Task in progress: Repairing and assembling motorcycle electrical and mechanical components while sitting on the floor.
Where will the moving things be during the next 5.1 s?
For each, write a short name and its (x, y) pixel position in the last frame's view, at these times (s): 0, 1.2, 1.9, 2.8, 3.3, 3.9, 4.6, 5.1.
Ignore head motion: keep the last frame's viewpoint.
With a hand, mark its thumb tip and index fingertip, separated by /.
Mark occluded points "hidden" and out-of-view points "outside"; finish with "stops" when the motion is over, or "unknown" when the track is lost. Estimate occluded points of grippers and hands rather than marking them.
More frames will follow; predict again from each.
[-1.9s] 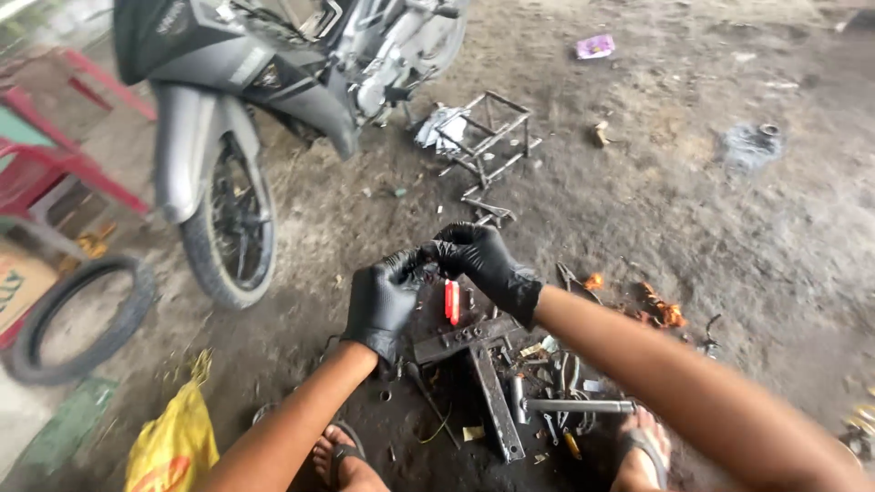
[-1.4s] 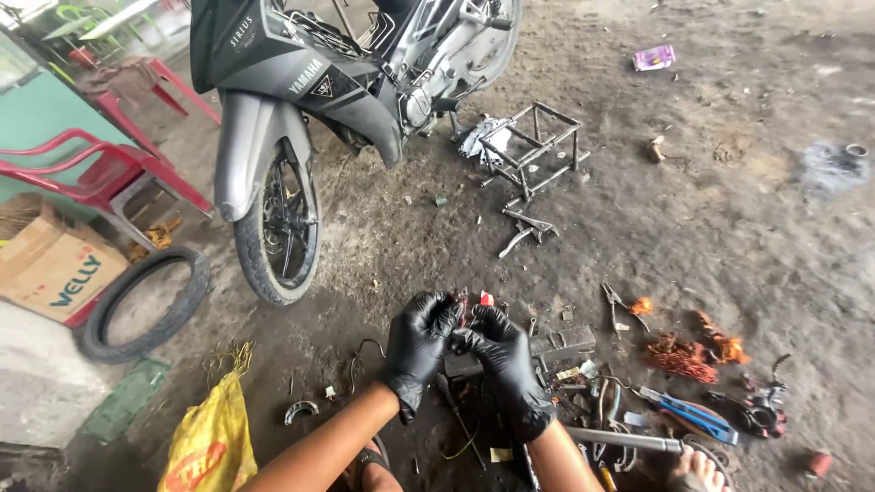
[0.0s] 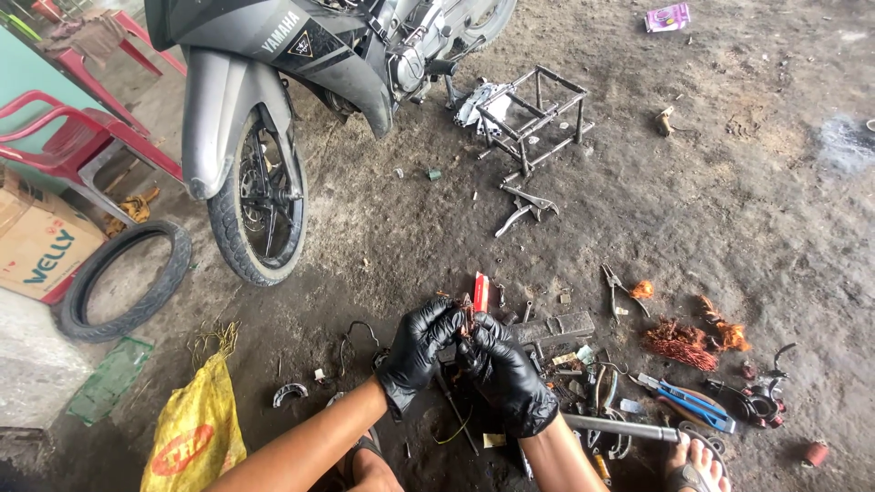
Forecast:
left hand: (456, 316)/(469, 313) (451, 305)/(459, 305) (446, 309)/(458, 300) (431, 298)/(444, 285) (446, 307)/(452, 292) (444, 321)/(451, 306) (444, 324)/(452, 313) (446, 329)/(452, 311)
right hand: (476, 335)/(467, 320) (474, 324)/(463, 314) (468, 322)/(459, 320) (467, 328)/(459, 322) (459, 334)/(475, 309) (462, 337)/(478, 318) (478, 324)/(473, 303) (484, 342)/(471, 322)

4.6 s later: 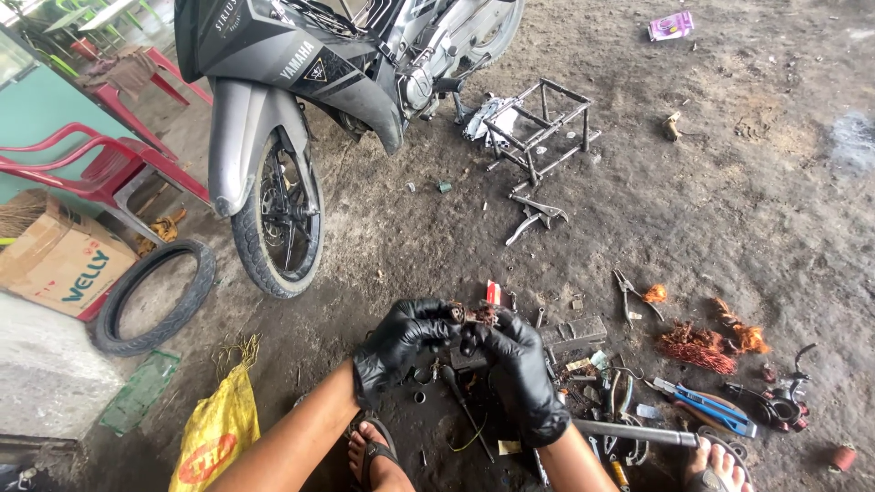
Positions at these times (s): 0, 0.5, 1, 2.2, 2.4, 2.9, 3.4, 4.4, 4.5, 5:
small metal stator piece with copper winding: (477, 316) (477, 330) (476, 332) (469, 336) (472, 334) (471, 322) (467, 320) (464, 321) (471, 329) (490, 306)
left hand: (452, 329)/(460, 319) (453, 334)/(459, 316) (449, 336)/(463, 322) (450, 334)/(457, 324) (450, 327)/(456, 317) (451, 322)/(457, 314) (440, 312)/(446, 309) (448, 312)/(453, 308) (452, 320)/(457, 314) (434, 303)/(442, 300)
right hand: (484, 329)/(480, 309) (491, 347)/(479, 328) (483, 349)/(474, 335) (483, 356)/(475, 341) (485, 347)/(479, 326) (487, 329)/(481, 312) (487, 323)/(476, 330) (483, 319)/(487, 345) (491, 325)/(469, 327) (498, 310)/(487, 302)

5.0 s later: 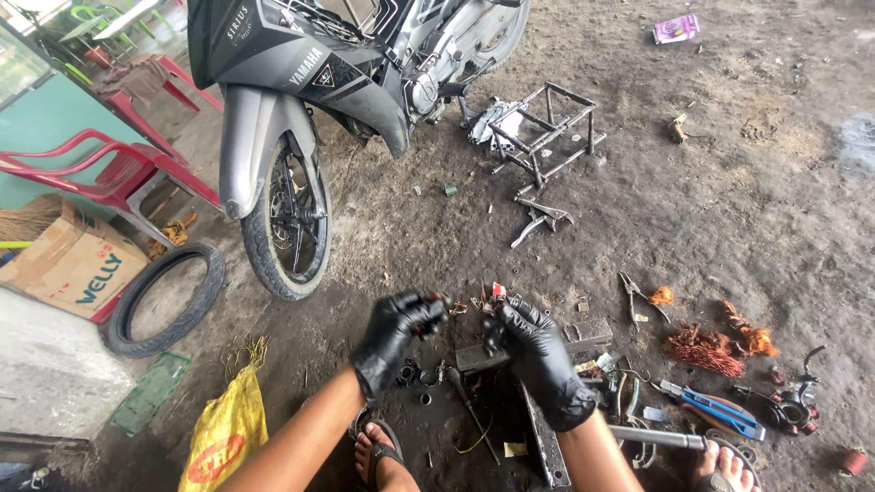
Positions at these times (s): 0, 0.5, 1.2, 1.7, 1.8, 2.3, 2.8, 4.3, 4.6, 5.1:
small metal stator piece with copper winding: (494, 307) (469, 307) (471, 333) (478, 328) (477, 328) (477, 329) (471, 326) (484, 344) (485, 345) (488, 351)
left hand: (438, 304)/(445, 301) (469, 334)/(467, 317) (480, 349)/(476, 321) (471, 348)/(473, 331) (474, 346)/(479, 334) (467, 341)/(473, 331) (465, 330)/(467, 316) (468, 336)/(468, 325) (459, 330)/(466, 323) (458, 330)/(471, 323)
right hand: (502, 311)/(490, 303) (484, 329)/(480, 315) (481, 330)/(483, 319) (485, 331)/(480, 321) (488, 332)/(483, 321) (488, 336)/(481, 322) (485, 327)/(484, 314) (487, 330)/(484, 334) (488, 333)/(489, 334) (490, 331)/(489, 338)

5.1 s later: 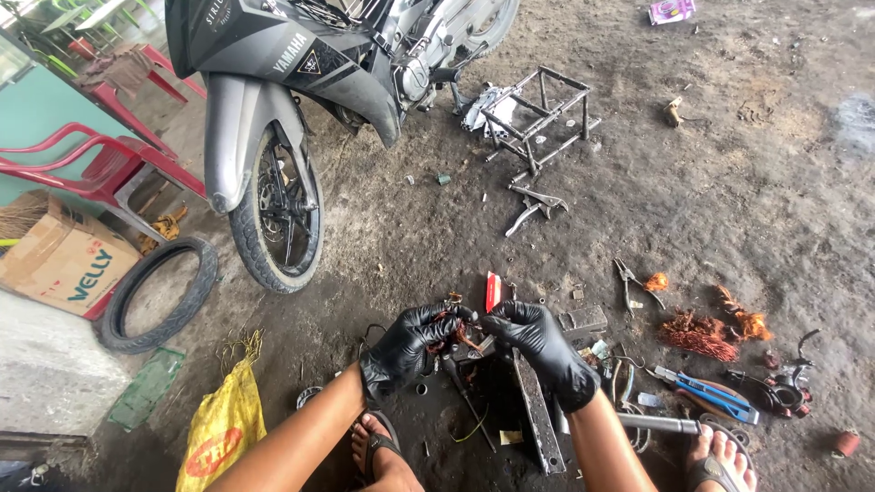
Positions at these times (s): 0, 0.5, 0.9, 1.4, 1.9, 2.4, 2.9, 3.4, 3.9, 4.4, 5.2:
small metal stator piece with copper winding: (484, 342) (486, 347) (497, 323) (484, 334) (472, 347) (475, 347) (474, 348) (486, 323) (497, 319) (486, 328) (456, 321)
small tangle of copper wire: (453, 335) (444, 335) (424, 319) (441, 333) (433, 334) (436, 328) (434, 324) (407, 300) (425, 326) (431, 334) (437, 323)
left hand: (453, 322)/(466, 315) (446, 319)/(464, 313) (414, 299)/(430, 291) (462, 340)/(469, 329) (448, 342)/(456, 335) (457, 336)/(457, 342) (451, 325)/(453, 325) (403, 284)/(407, 277) (416, 283)/(422, 315) (423, 284)/(439, 315) (437, 292)/(451, 310)
right hand: (485, 322)/(485, 329) (483, 324)/(476, 326) (492, 304)/(493, 319) (486, 302)/(482, 315) (486, 331)/(476, 323) (480, 333)/(476, 334) (488, 337)/(476, 335) (499, 316)/(492, 311) (519, 295)/(502, 300) (495, 302)/(478, 310) (443, 328)/(452, 323)

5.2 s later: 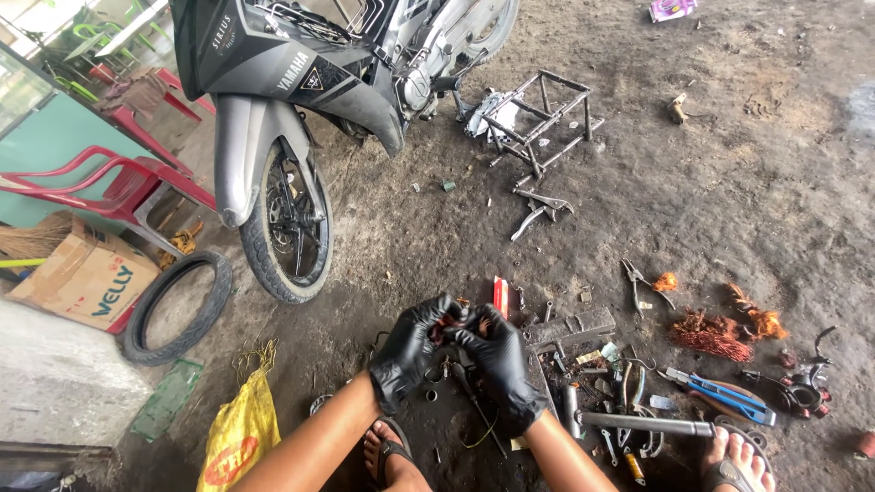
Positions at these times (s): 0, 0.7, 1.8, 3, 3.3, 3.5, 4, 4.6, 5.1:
small metal stator piece with copper winding: (462, 324) (469, 325) hidden (457, 340) (452, 326) (443, 321) (453, 327) stops
left hand: (443, 296)/(457, 313) (418, 278)/(420, 316) (688, 282)/(667, 259) (430, 335)/(435, 308) (427, 340)/(433, 313) (416, 311)/(425, 289) (426, 315)/(440, 299) (437, 314)/(451, 309) (438, 316)/(446, 302)
right hand: (449, 331)/(459, 326) (462, 325)/(455, 323) (566, 310)/(553, 307) (477, 341)/(466, 320) (471, 334)/(463, 311) (456, 344)/(456, 321) (455, 348)/(464, 321) (459, 357)/(469, 329) (454, 337)/(464, 326)

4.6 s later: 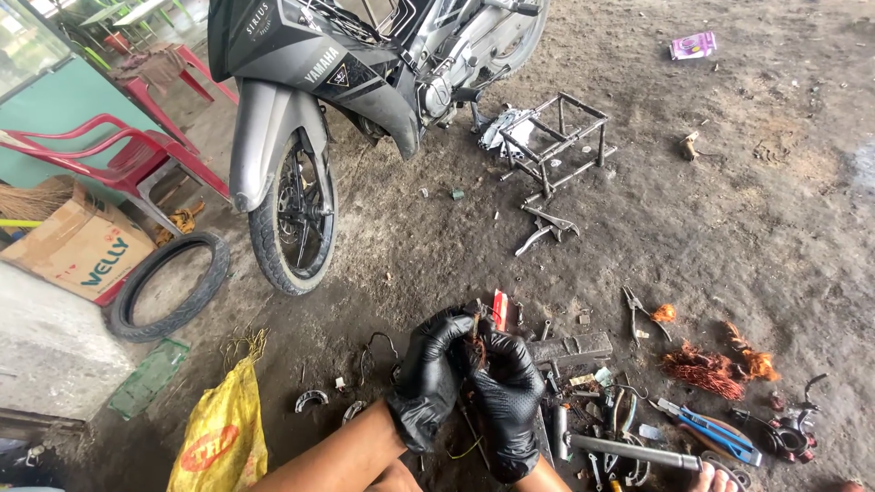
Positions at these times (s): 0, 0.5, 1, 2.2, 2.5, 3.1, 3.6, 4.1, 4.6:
small metal stator piece with copper winding: (477, 342) (479, 340) (476, 325) (501, 321) (501, 325) (496, 326) (500, 323) (502, 331) (496, 330)
left hand: (461, 320)/(475, 316) (464, 322)/(471, 309) (462, 320)/(473, 310) (489, 335)/(494, 320) (492, 343)/(497, 325) (486, 334)/(486, 311) (494, 339)/(494, 321) (495, 343)/(495, 335) (489, 336)/(490, 319)
right hand: (474, 365)/(487, 338) (476, 344)/(489, 334) (467, 355)/(483, 337) (511, 330)/(490, 324) (521, 343)/(509, 335) (507, 337)/(504, 330) (508, 349)/(515, 326) (508, 352)/(517, 332) (497, 361)/(508, 322)

